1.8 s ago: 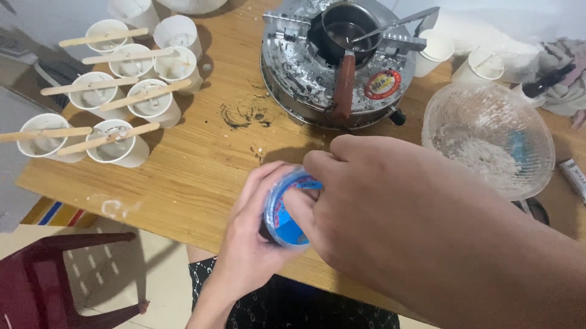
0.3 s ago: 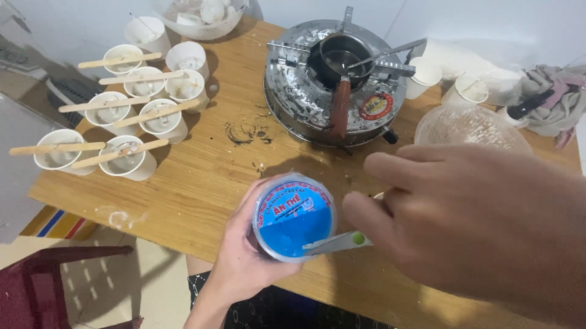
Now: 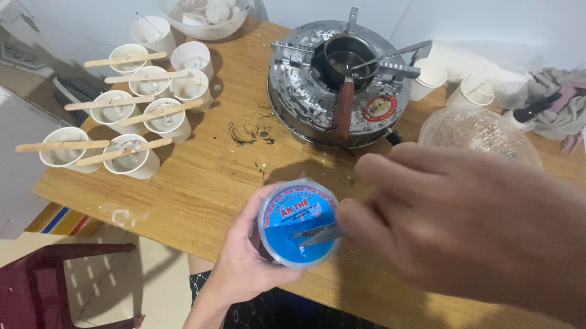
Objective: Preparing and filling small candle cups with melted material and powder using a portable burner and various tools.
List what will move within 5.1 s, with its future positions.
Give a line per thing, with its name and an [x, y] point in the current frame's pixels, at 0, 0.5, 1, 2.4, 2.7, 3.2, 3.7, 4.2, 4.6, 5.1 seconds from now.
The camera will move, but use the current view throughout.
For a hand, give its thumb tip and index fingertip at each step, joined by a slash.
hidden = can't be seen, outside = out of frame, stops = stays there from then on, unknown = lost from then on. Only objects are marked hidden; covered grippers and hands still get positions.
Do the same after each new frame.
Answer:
blue gel fuel tub: [299, 225] [298, 231] [292, 227] [300, 224] [300, 227] [297, 221] [297, 211] [302, 221] [297, 231] [301, 224]
green-handled scissors: [325, 233] [306, 226] [297, 224] [327, 236] [333, 241] [339, 245] [339, 245] [333, 242] [327, 240] [342, 240]
left hand: [311, 269]/[298, 186] [309, 274]/[306, 193] [306, 270]/[302, 196] [321, 258]/[302, 185] [326, 261]/[305, 187] [327, 257]/[298, 180] [325, 247]/[285, 173] [328, 260]/[309, 182] [323, 263]/[311, 192] [336, 263]/[305, 181]
right hand: [371, 195]/[396, 216] [351, 212]/[369, 222] [335, 223]/[372, 249] [365, 214]/[362, 205] [379, 235]/[355, 210] [366, 255]/[368, 238] [355, 262]/[374, 239] [370, 251]/[363, 229] [364, 241]/[362, 217] [377, 252]/[389, 227]

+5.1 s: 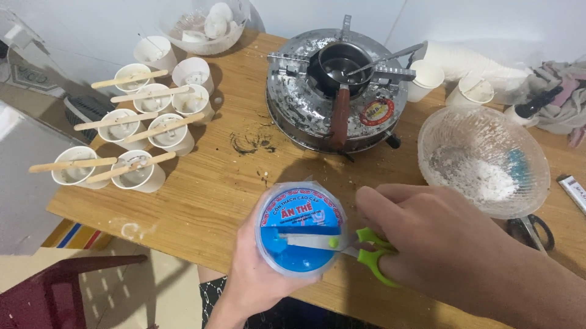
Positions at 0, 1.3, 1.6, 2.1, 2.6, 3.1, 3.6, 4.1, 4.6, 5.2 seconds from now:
blue gel fuel tub: [299, 229] [306, 237] [300, 226] [303, 223] [310, 229] [314, 229] [317, 224] [386, 263] outside outside
green-handled scissors: [342, 244] [338, 247] [333, 245] [342, 245] [361, 241] [356, 243] [373, 244] [458, 266] outside outside
chunk of blue gel fuel: hidden hidden hidden hidden hidden hidden [307, 233] [384, 240] [585, 284] outside
left hand: [334, 267]/[302, 186] [326, 278]/[322, 199] [330, 265]/[311, 189] [333, 262]/[307, 188] [346, 264]/[311, 188] [351, 262]/[315, 188] [353, 256]/[316, 186] [435, 306]/[365, 203] outside/[548, 288] outside
right hand: [379, 254]/[388, 229] [358, 233]/[373, 232] [373, 255]/[371, 230] [379, 248]/[390, 231] [384, 250]/[399, 225] [382, 245]/[399, 221] [393, 259]/[426, 234] [446, 281]/[516, 260] outside outside

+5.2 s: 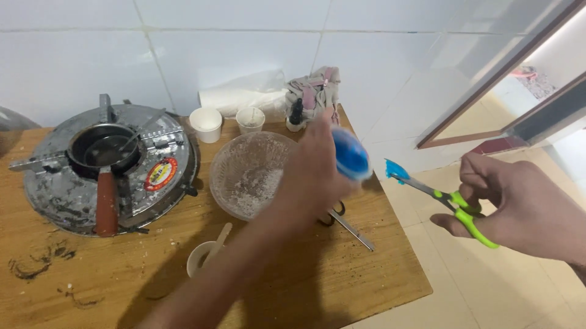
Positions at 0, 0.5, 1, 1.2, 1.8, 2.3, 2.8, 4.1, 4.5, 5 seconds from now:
blue gel fuel tub: [349, 155] [347, 131] [334, 136] [329, 138] stops
green-handled scissors: [444, 198] [426, 195] [427, 188] [428, 186] [442, 194] [369, 191] [311, 171] [270, 154] [252, 151] [246, 151]
white lighter: [351, 163] [351, 163] [351, 163] [351, 163] [369, 74] outside [65, 206] outside outside outside
small metal pot with wooden handle: [104, 151] [104, 151] [104, 151] [104, 151] [104, 151] [104, 151] [104, 151] outside [14, 285] [12, 280]
chunk of blue gel fuel: [396, 171] [379, 170] [381, 164] [382, 164] [395, 172] [319, 178] [267, 164] [226, 150] [208, 149] [204, 149]
left hand: [361, 176]/[329, 102] [340, 146]/[333, 106] [368, 175]/[354, 131] [345, 179]/[356, 163] [350, 81]/[350, 81] outside [119, 188]/[60, 244] outside outside [50, 322]/outside
right hand: [434, 222]/[484, 196] [418, 218]/[468, 191] [418, 211]/[465, 186] [424, 211]/[470, 184] [433, 217]/[466, 192] [362, 209]/[401, 175] [315, 194]/[340, 154] [273, 177]/[287, 139] [259, 176]/[271, 136] [252, 176]/[263, 133]

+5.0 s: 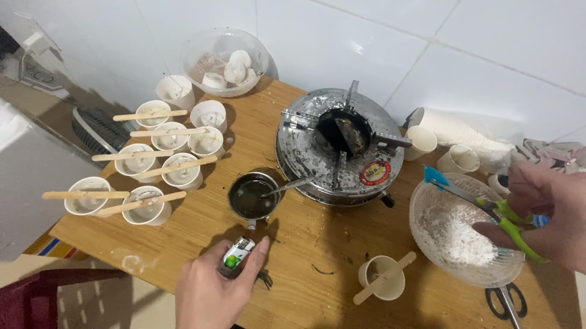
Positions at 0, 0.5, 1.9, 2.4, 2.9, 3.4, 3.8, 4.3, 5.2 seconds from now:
green-handled scissors: [488, 207] [501, 214] [514, 199] [464, 152] [408, 129] [411, 129] [401, 129] [396, 127] [395, 122]
white lighter: [237, 255] [261, 244] hidden [297, 87] [314, 66] [305, 83] [304, 84] hidden hidden
chunk of blue gel fuel: [436, 177] [448, 182] [457, 166] [410, 128] [362, 111] [365, 110] [356, 111] [352, 108] [338, 98]
left hand: [267, 245]/[234, 276] [309, 228]/[282, 242] [411, 195]/[372, 165] [317, 93]/[316, 118] [313, 76]/[326, 97] [330, 78]/[309, 89] [327, 78]/[303, 119] [308, 89]/[298, 127] [303, 84]/[290, 120]
right hand: [472, 231]/[535, 205] [485, 237]/[557, 217] [498, 223]/[558, 202] [452, 172]/[506, 147] [417, 137]/[445, 120] [440, 139]/[441, 125] [431, 136]/[426, 123] [424, 137]/[415, 124] [417, 132]/[427, 112]

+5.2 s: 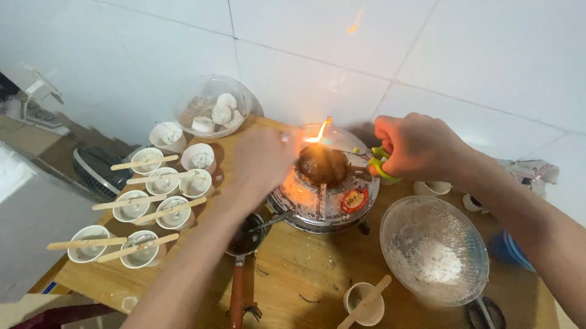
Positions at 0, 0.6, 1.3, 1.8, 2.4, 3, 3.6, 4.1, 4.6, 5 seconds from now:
green-handled scissors: [366, 158] [434, 163] [388, 244] [356, 224] [360, 181] [347, 173] [355, 158] [338, 156] [338, 170] [345, 155]
white lighter: hidden [163, 272] [357, 274] [327, 251] [332, 267] [333, 250] [333, 254] [333, 254] stops
left hand: [279, 134]/[270, 163] [175, 280]/[186, 278] [424, 289]/[394, 295] [376, 246]/[372, 259] [379, 286]/[368, 276] [330, 234]/[317, 205] [324, 245]/[318, 212] [320, 258]/[322, 212] [322, 253]/[321, 214] [324, 264]/[321, 218]
right hand: [386, 166]/[392, 149] [446, 191]/[488, 155] [381, 261]/[436, 260] [375, 248]/[374, 242] [394, 194]/[393, 186] [355, 171]/[354, 168] [364, 163]/[365, 155] [348, 157]/[347, 152] [346, 168]/[345, 164] [359, 158]/[361, 149]

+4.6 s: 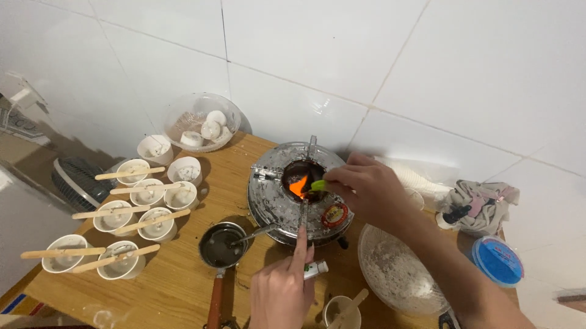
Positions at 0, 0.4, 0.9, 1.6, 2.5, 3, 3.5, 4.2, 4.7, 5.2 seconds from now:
green-handled scissors: [318, 186] [325, 172] [316, 184] [336, 182] [362, 192] [380, 196] outside outside outside outside
white lighter: [314, 270] [313, 271] [197, 324] outside [293, 219] [295, 222] [282, 224] [270, 215] [273, 219] [277, 222]
small metal pot with wooden handle: [223, 245] [223, 245] [223, 245] [216, 252] [307, 176] [310, 178] [312, 182] [305, 175] stops
left hand: [302, 266]/[302, 227] [303, 278]/[301, 231] [229, 296]/[206, 303] [231, 309]/outside [299, 222]/[287, 243] [301, 222]/[285, 241] [294, 217]/[278, 226] [295, 209]/[272, 236] [296, 216]/[282, 232] [284, 220]/[283, 229]
right hand: [325, 184]/[325, 180] [337, 175]/[339, 167] [329, 187]/[329, 179] [353, 186]/[356, 183] [375, 195]/[373, 196] [405, 198]/[400, 205] outside outside [530, 324]/[533, 321] [296, 223]/[295, 217]

